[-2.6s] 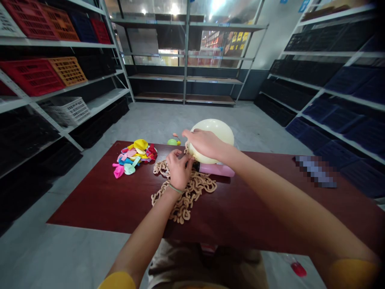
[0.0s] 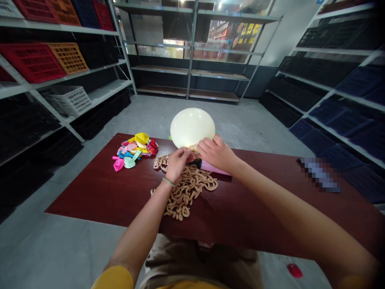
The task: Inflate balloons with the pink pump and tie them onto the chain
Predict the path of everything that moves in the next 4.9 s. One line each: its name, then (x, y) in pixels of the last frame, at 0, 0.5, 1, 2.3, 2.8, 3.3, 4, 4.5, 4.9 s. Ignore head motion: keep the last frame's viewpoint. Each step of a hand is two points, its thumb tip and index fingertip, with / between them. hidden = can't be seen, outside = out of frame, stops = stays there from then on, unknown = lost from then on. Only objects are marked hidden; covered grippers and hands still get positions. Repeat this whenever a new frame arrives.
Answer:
pale yellow balloon: (192, 129) (187, 127) (196, 133) (196, 134) (197, 134) (200, 135) (200, 135) (202, 135) (205, 136)
left hand: (191, 149)/(192, 154) (192, 149)/(193, 155) (188, 148)/(188, 153) (196, 158)/(196, 159) (194, 157)/(193, 161) (191, 149)/(193, 157) (202, 164)/(200, 163) (204, 171)/(200, 168) (201, 167)/(199, 164)
right hand: (203, 153)/(199, 153) (202, 152)/(197, 150) (197, 158)/(199, 156) (198, 152)/(201, 153) (193, 154)/(196, 159) (203, 149)/(200, 152) (209, 160)/(202, 158) (208, 166)/(206, 167) (208, 168)/(206, 169)

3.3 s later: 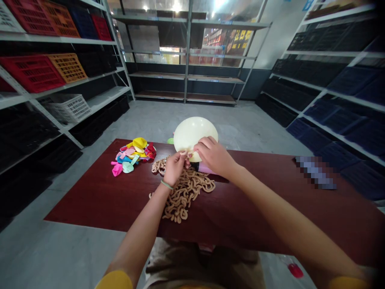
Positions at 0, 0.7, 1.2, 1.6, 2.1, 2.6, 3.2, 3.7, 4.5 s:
pale yellow balloon: (196, 138) (196, 138) (198, 138) (201, 139) (200, 138) (200, 139) (198, 140) (204, 139) (206, 139)
left hand: (187, 152)/(190, 159) (198, 166)/(197, 165) (201, 172)/(197, 170) (198, 169)/(196, 166) (197, 169)/(199, 167) (198, 171)/(199, 170) (200, 172)/(204, 170) (198, 168)/(197, 165) (195, 161)/(193, 161)
right hand: (198, 152)/(196, 154) (205, 162)/(199, 160) (204, 168)/(203, 169) (204, 169)/(202, 170) (208, 166)/(203, 166) (208, 168)/(207, 170) (208, 168)/(207, 170) (213, 167)/(211, 168) (211, 165)/(206, 167)

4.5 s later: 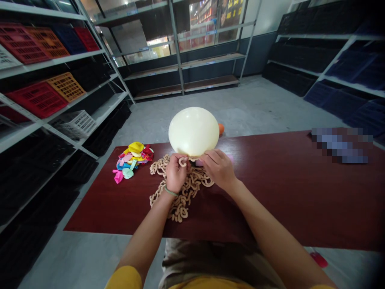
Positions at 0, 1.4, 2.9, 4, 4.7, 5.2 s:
pale yellow balloon: (194, 132) (204, 131) hidden hidden hidden hidden
pale mint balloon: (128, 172) (128, 172) (147, 168) (168, 150) (159, 147) (160, 149)
pink balloon pump: (203, 162) (206, 161) (202, 162) (207, 153) (202, 158) (199, 162)
left hand: (186, 158)/(185, 158) (190, 152)/(193, 148) (144, 155)/(150, 157) (166, 148)/(167, 144) (161, 147)/(158, 144) (164, 147)/(159, 145)
right hand: (203, 160)/(199, 162) (214, 163)/(208, 154) (213, 165)/(208, 152) (216, 161)/(216, 147) (211, 166)/(209, 152) (206, 169)/(206, 156)

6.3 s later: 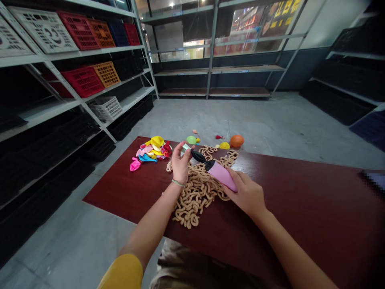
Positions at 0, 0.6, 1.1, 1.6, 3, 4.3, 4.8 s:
pale mint balloon: (186, 148) (183, 147) (178, 152) (196, 147) (201, 111) (172, 105) (157, 96)
pink balloon pump: (220, 173) (219, 172) (218, 172) (226, 172) (231, 170) (225, 170) (223, 171)
left hand: (190, 149)/(184, 143) (189, 149)/(188, 149) (183, 148)/(191, 151) (207, 143)/(210, 146) (221, 129)/(219, 139) (200, 123)/(199, 132) (189, 118)/(188, 125)
right hand: (225, 183)/(227, 168) (226, 183)/(227, 168) (224, 182)/(225, 167) (226, 181)/(232, 167) (230, 178)/(236, 168) (228, 179)/(233, 168) (226, 180)/(230, 169)

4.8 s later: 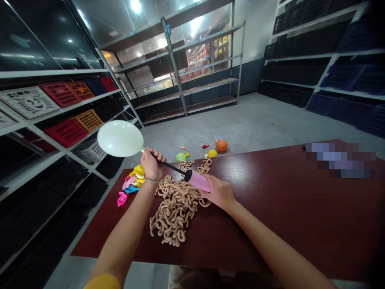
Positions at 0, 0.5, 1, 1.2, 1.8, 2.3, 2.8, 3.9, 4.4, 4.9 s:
pale mint balloon: (120, 139) (151, 144) (154, 150) (150, 155) (143, 170) (136, 176) (136, 173) (140, 166) (132, 177) (102, 168)
pink balloon pump: (198, 181) (199, 179) (202, 177) (202, 178) (200, 179) (211, 175) (215, 173) (199, 180) (199, 177) (201, 177)
left hand: (152, 147)/(153, 152) (174, 153)/(176, 160) (175, 154)/(177, 160) (174, 161)/(174, 166) (171, 169)/(173, 172) (166, 170)/(167, 173) (163, 167)/(165, 171) (169, 169)/(173, 173) (163, 165)/(169, 168) (141, 164)/(149, 169)
right hand: (203, 187)/(203, 177) (204, 186)/(206, 175) (206, 184)/(208, 174) (210, 184)/(209, 172) (209, 183)/(204, 172) (221, 177)/(218, 168) (223, 176)/(219, 166) (210, 185)/(204, 173) (207, 185)/(203, 172) (209, 183)/(207, 170)

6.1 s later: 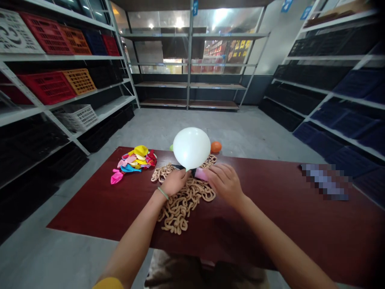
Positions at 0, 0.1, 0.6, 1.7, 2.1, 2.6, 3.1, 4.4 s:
pale mint balloon: (192, 148) (191, 146) (189, 141) (211, 141) (209, 145) (185, 147) (198, 148) (195, 147)
left hand: (189, 172)/(187, 179) (188, 171)/(187, 177) (185, 165)/(184, 173) (192, 169)/(191, 173) (190, 166)/(189, 170) (188, 165)/(187, 168) (188, 167)/(188, 168) (180, 162)/(182, 164)
right hand: (209, 177)/(200, 171) (200, 178)/(187, 174) (191, 161)/(180, 162) (204, 163)/(188, 163) (203, 182)/(190, 180) (201, 190)/(199, 190) (205, 159)/(198, 160) (184, 157)/(181, 157)

